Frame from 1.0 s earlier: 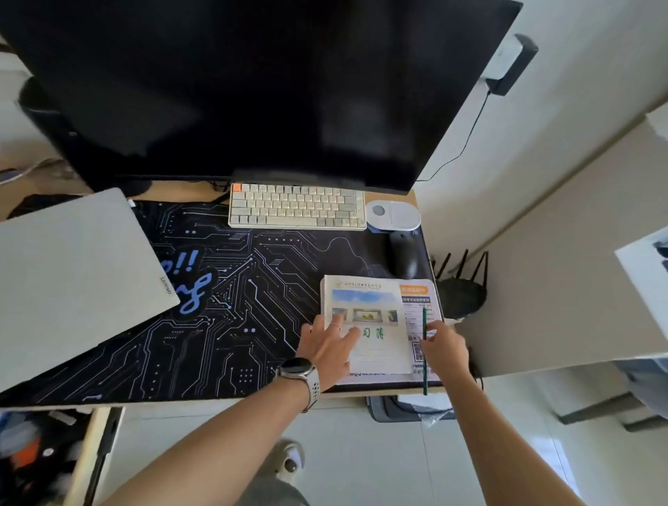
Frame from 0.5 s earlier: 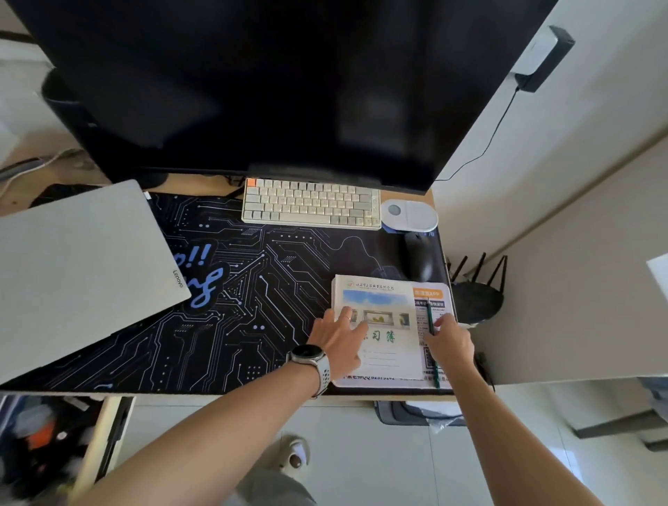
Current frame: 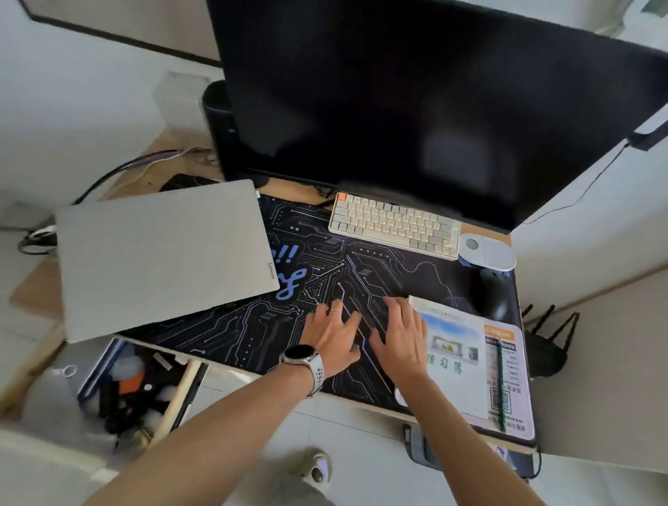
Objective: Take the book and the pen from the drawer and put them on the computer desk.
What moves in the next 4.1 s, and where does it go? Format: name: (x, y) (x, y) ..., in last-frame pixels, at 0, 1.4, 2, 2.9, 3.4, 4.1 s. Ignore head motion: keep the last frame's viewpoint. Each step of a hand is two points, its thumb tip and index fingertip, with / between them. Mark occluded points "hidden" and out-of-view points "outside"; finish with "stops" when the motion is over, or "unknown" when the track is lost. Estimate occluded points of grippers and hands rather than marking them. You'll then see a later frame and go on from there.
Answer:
wooden desk drawer: (99, 407) (99, 407) (110, 385) (122, 348) (118, 347) (116, 348)
left hand: (352, 342)/(347, 313) outside outside (35, 390)/(41, 339) (61, 379)/(79, 333) (74, 377)/(96, 337)
right hand: (370, 332)/(380, 302) outside/(71, 441) outside/(110, 462) (130, 426)/(155, 365) (124, 405)/(144, 351) (113, 394)/(140, 353)

